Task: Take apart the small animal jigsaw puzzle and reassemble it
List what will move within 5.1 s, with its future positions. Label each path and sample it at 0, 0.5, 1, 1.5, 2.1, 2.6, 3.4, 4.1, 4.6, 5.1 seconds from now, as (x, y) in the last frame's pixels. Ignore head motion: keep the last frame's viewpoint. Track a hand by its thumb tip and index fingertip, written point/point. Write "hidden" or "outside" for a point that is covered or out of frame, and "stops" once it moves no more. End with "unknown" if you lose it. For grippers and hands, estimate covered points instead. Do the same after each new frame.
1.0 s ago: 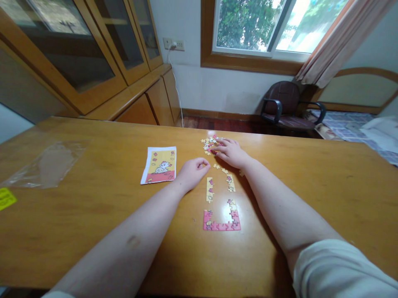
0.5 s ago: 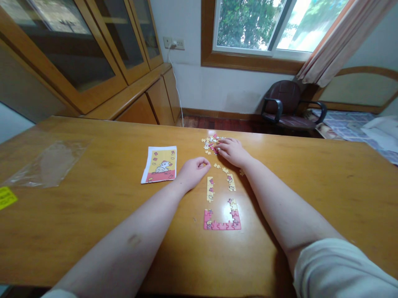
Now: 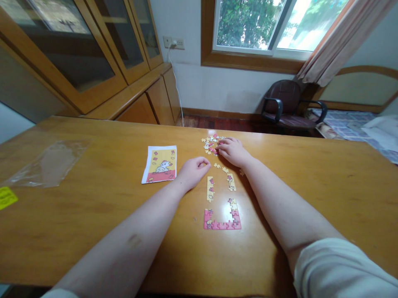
yellow puzzle piece: hidden hidden hidden hidden hidden hidden (217, 153) (235, 185) (233, 189) (230, 193)
left hand: (210, 166)/(209, 169) (210, 166)/(208, 169) (210, 166)/(208, 170) (211, 165)/(208, 170) (211, 165)/(208, 170) (198, 155)/(198, 159) (201, 156)/(201, 160) (223, 193)/(233, 192) (219, 182)/(227, 182) (214, 178)/(217, 176)
right hand: (219, 150)/(215, 150) (215, 154)/(212, 155) (214, 158)/(211, 154) (206, 159)/(203, 150) (206, 158)/(204, 149) (204, 161)/(200, 154) (220, 158)/(214, 155) (238, 185)/(232, 183) (236, 189)/(232, 187) (232, 193)/(228, 192)

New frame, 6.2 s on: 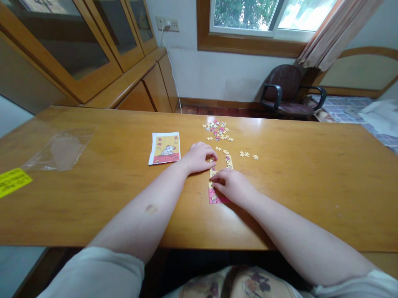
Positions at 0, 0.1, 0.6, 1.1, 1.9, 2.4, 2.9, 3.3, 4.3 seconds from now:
yellow puzzle piece: (226, 152) (226, 152) (226, 152) (226, 152) (226, 152) (234, 154) (234, 158) (235, 159) (223, 153)
left hand: (215, 163)/(215, 162) (215, 163)/(215, 162) (214, 162)/(213, 161) (213, 171)/(211, 166) (216, 163)/(213, 162) (224, 178)/(231, 172) (210, 157)/(212, 155) (212, 165)/(211, 159) (208, 156)/(207, 158)
right hand: (214, 184)/(210, 182) (214, 185)/(211, 184) (225, 183)/(220, 177) (230, 174)/(226, 166) (236, 158)/(234, 149) (235, 156)/(234, 155) (239, 156)/(234, 156) (236, 158)/(235, 160) (224, 154)/(226, 154)

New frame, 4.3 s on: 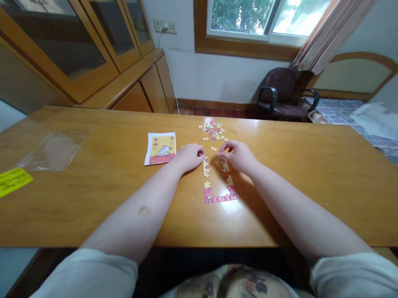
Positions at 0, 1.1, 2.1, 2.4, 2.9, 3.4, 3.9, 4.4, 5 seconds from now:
yellow puzzle piece: (218, 154) (209, 158) stops
yellow puzzle piece: (237, 154) (237, 154) (237, 154) (237, 154) (235, 155) (232, 155) (219, 162) stops
left hand: (204, 156)/(203, 158) (203, 157)/(204, 159) (208, 159)/(208, 158) (208, 161)/(208, 158) (209, 160)/(207, 159) (210, 160)/(209, 158) (211, 160)/(211, 159) (214, 164)/(214, 165) (214, 165)/(215, 163)
right hand: (219, 155)/(222, 155) (212, 157)/(211, 157) (245, 145)/(246, 148) (249, 153)/(247, 152) (235, 155)/(237, 155) (233, 157)/(231, 156) (223, 161)/(220, 160) (228, 161)/(224, 162) (227, 161)/(222, 162)

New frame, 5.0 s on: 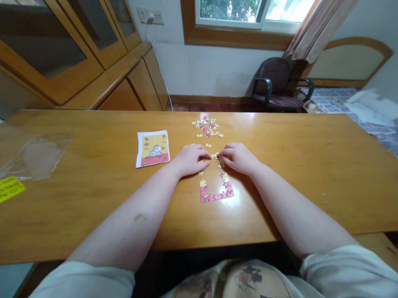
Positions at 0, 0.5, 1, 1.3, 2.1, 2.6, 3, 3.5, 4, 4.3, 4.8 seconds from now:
yellow puzzle piece: (246, 151) (246, 151) (246, 151) (246, 151) (246, 151) (246, 151) (246, 151) (245, 151) (231, 159) (224, 167) (221, 168)
left hand: (209, 162)/(210, 160) (210, 165)/(214, 157) (211, 166)/(215, 157) (209, 162)/(212, 155) (209, 163)/(212, 157) (207, 158)/(208, 148) (207, 159)/(205, 146) (199, 149)/(202, 148) (213, 168)/(221, 163) (213, 171)/(220, 167) (214, 168)/(217, 169)
right hand: (222, 157)/(218, 158) (221, 157)/(219, 156) (219, 157)/(219, 157) (222, 156)/(218, 155) (221, 160)/(219, 156) (225, 152)/(225, 150) (253, 145)/(250, 146) (248, 151)/(246, 151) (234, 160)/(233, 158) (225, 169)/(224, 169) (223, 170)/(221, 169)

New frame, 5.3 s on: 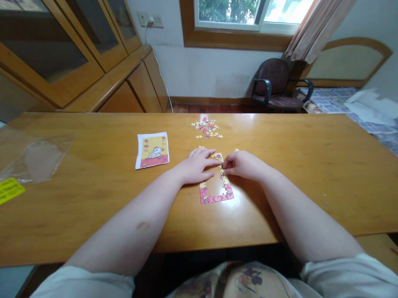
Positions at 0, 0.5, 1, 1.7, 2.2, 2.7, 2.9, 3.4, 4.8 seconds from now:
pink puzzle border section: (217, 198) (217, 198) (216, 196) (216, 197) (216, 197) (209, 199) (212, 197) (222, 196) (222, 196)
yellow puzzle piece: (236, 150) (236, 150) (236, 150) (236, 150) (236, 150) (236, 150) (236, 150) (236, 150) (210, 157)
left hand: (213, 173)/(221, 164) (212, 175)/(221, 165) (213, 175)/(221, 166) (201, 154)/(205, 154) (200, 159)/(201, 158) (197, 154)/(199, 155) (197, 153)/(199, 154) (197, 154)/(199, 155) (205, 157)/(206, 157)
right hand: (225, 173)/(225, 170) (227, 173)/(225, 172) (227, 171)/(224, 172) (220, 166)/(218, 162) (220, 167)/(217, 161) (204, 204)/(198, 197) (206, 200)/(202, 195) (240, 151)/(235, 154) (210, 158)/(211, 154)

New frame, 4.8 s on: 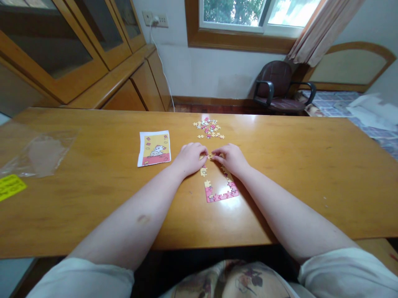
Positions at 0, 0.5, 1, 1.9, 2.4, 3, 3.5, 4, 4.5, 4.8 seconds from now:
yellow puzzle piece: (204, 147) (204, 147) (204, 147) (204, 147) (204, 147) (204, 147) (201, 150) (198, 150) (212, 156) (213, 157)
left hand: (206, 157)/(207, 157) (209, 160)/(213, 159) (210, 161)/(212, 159) (207, 159)/(205, 157) (208, 158)/(207, 156) (200, 150)/(202, 147) (199, 151)/(201, 150) (196, 151)/(197, 150) (211, 157)/(208, 153) (208, 154)/(207, 152)
right hand: (211, 158)/(212, 154) (217, 157)/(217, 156) (215, 157)/(216, 156) (214, 158)/(213, 159) (214, 159)/(213, 159) (212, 162)/(210, 158) (213, 159)/(212, 157) (213, 159)/(212, 157) (215, 157)/(215, 158) (216, 160)/(216, 162)

